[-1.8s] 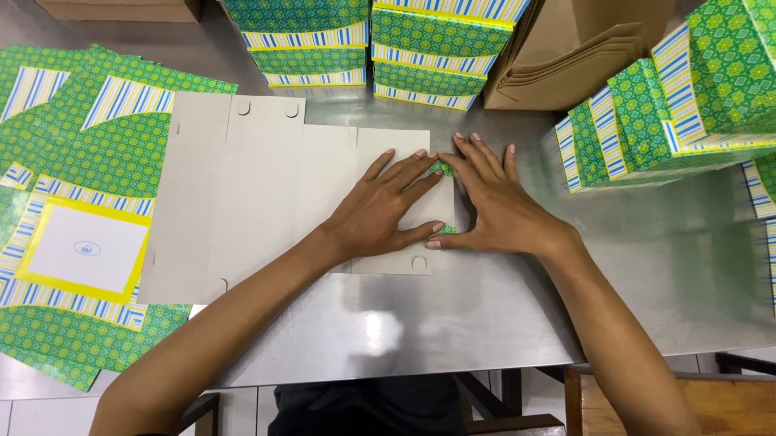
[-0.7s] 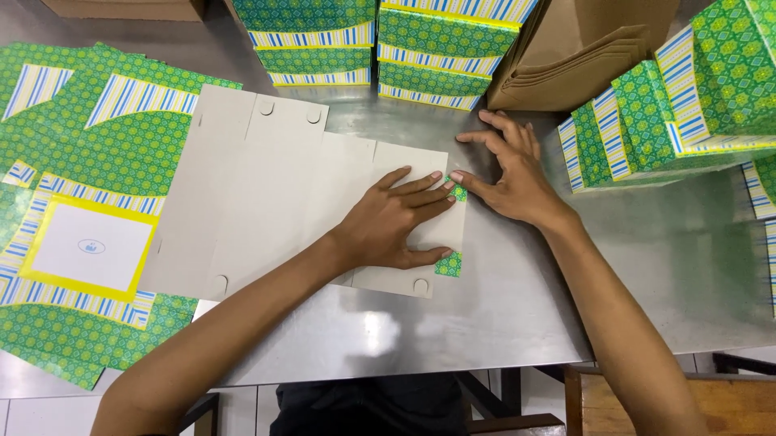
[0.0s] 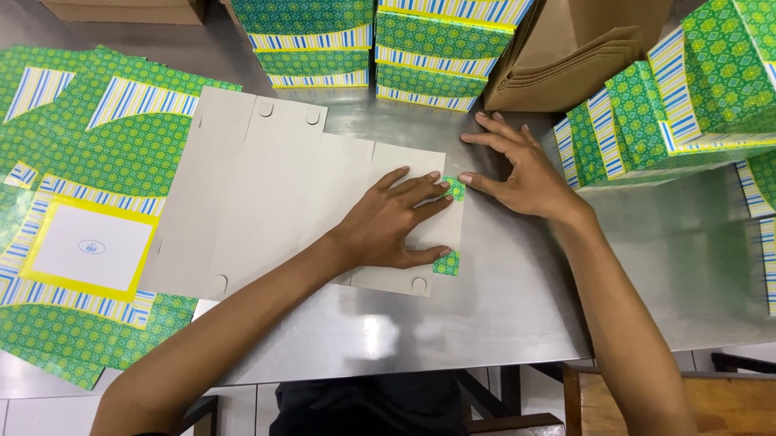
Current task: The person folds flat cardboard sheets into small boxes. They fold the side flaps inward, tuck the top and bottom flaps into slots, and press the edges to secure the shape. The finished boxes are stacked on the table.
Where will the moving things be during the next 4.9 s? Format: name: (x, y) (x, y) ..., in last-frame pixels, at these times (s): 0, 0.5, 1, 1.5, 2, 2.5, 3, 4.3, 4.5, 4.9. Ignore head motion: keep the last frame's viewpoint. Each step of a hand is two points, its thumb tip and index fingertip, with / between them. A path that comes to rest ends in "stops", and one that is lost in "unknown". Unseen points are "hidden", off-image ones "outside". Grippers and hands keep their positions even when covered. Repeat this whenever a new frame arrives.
flat green patterned box blank with grey inside: (307, 201) (306, 200) (306, 201) (307, 200) (307, 200) (321, 202) stops
left hand: (445, 253)/(450, 202) (445, 253)/(450, 203) (445, 254)/(450, 203) (445, 253)/(450, 204) (444, 256)/(449, 228) (459, 289)/(455, 282) (459, 286)/(465, 269) (433, 249)/(455, 222) (428, 252)/(453, 227) (446, 267)/(459, 236)
right hand: (463, 179)/(458, 141) (460, 178)/(458, 140) (446, 175)/(461, 140) (458, 177)/(459, 141) (452, 200)/(450, 156) (477, 148)/(473, 156) (476, 145)/(467, 160) (454, 181)/(449, 179) (454, 178)/(444, 176) (458, 180)/(439, 170)

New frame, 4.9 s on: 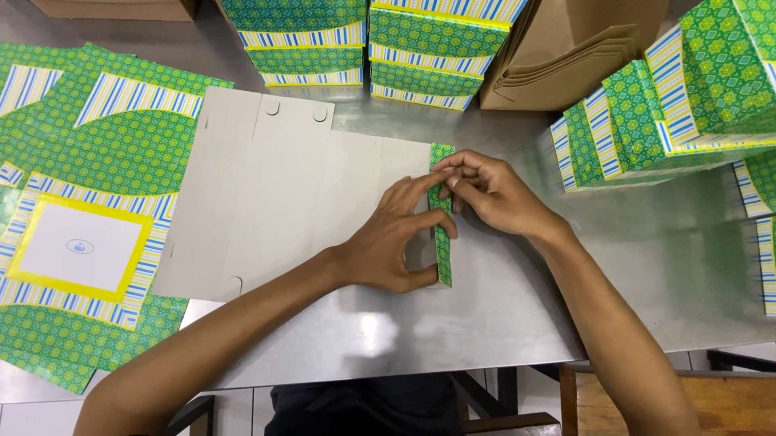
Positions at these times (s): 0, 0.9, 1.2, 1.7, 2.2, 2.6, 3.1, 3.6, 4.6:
left hand: (440, 268)/(453, 236) (436, 249)/(453, 188) (436, 251)/(448, 176) (439, 250)/(452, 186) (443, 251)/(446, 208) (444, 252)/(449, 209) (441, 252)/(446, 211) (440, 253)/(446, 212) (431, 242)/(444, 211)
right hand: (452, 179)/(433, 169) (460, 176)/(452, 134) (458, 173)/(446, 141) (458, 172)/(444, 165) (431, 162)/(448, 132) (423, 164)/(450, 128) (447, 171)/(447, 139) (425, 169)/(443, 138) (437, 267)/(424, 155)

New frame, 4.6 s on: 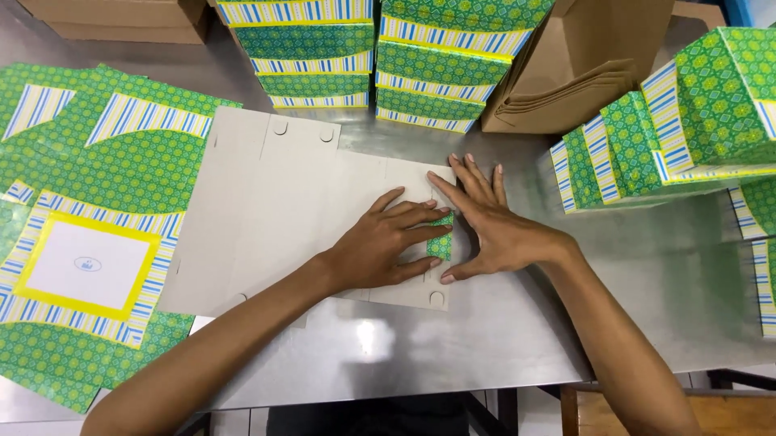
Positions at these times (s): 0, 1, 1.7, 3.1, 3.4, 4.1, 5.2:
left hand: (436, 263)/(449, 234) (436, 263)/(449, 235) (455, 282)/(448, 231) (457, 282)/(461, 275) (441, 328)/(466, 288) (399, 307)/(423, 259) (399, 252)/(409, 208)
right hand: (441, 289)/(429, 178) (443, 289)/(435, 181) (466, 223)/(448, 181) (479, 194)/(471, 187) (481, 184)/(480, 161) (460, 189)/(462, 182) (446, 274)/(434, 218)

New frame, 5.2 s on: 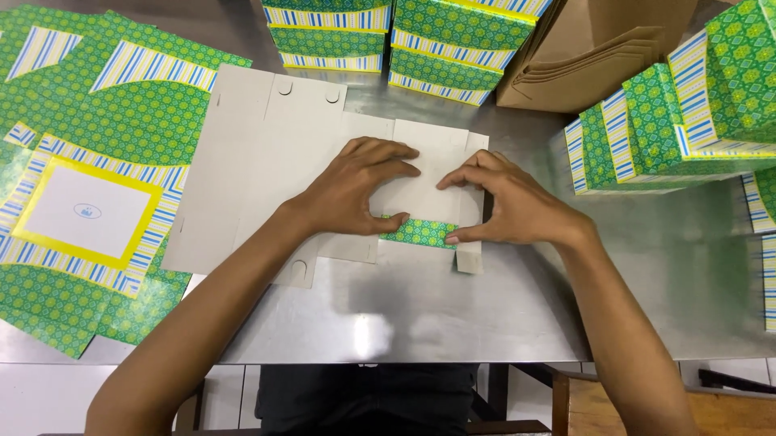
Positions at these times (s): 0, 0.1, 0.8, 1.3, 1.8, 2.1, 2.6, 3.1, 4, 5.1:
left hand: (404, 220)/(418, 176) (407, 219)/(418, 177) (412, 217)/(425, 164) (413, 218)/(423, 169) (413, 216)/(424, 162) (413, 215)/(423, 160) (414, 217)/(424, 163) (415, 218)/(423, 168) (414, 217)/(423, 183) (442, 268)/(443, 245)
right hand: (450, 245)/(442, 188) (445, 243)/(439, 188) (395, 239)/(421, 171) (426, 247)/(422, 174) (424, 244)/(424, 166) (392, 241)/(420, 159) (429, 244)/(427, 167) (431, 243)/(427, 170) (447, 185)/(459, 127) (465, 153)/(466, 148)

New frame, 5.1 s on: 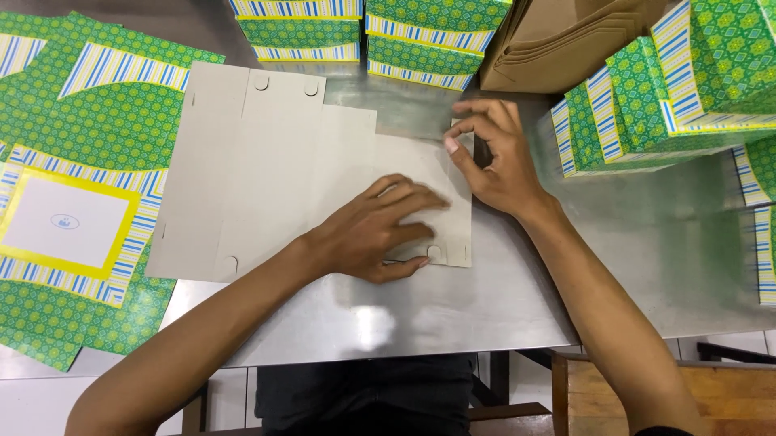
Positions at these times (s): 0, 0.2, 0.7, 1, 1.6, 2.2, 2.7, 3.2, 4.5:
left hand: (430, 260)/(430, 237) (428, 258)/(448, 191) (427, 261)/(437, 182) stops
right hand: (448, 141)/(449, 136) (452, 137)/(452, 150) (452, 146)/(448, 148) (434, 161)/(419, 148) (402, 154)/(374, 145) (427, 155)/(411, 149) (436, 154)/(426, 152) (405, 154)/(380, 138) (432, 137)/(426, 152)

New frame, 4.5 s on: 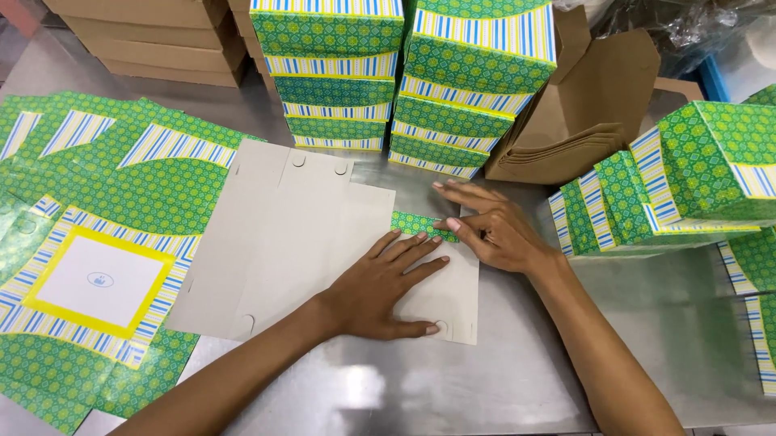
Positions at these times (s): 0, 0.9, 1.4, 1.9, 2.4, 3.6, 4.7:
flat green patterned box blank with grey inside: (333, 242) (332, 237) (332, 238) (338, 237) (329, 237) (320, 239) (338, 178)
left hand: (436, 333)/(448, 264) (422, 307)/(438, 278) (415, 294)/(419, 276) (426, 282)/(424, 284) (404, 249)/(415, 249) (400, 237)/(411, 230) (137, 167)/(101, 138)
right hand: (446, 220)/(440, 231) (429, 234)/(413, 207) (445, 208)/(439, 201) (466, 208)/(441, 207) (498, 204)/(450, 184) (469, 270)/(459, 197) (489, 190)/(484, 181)

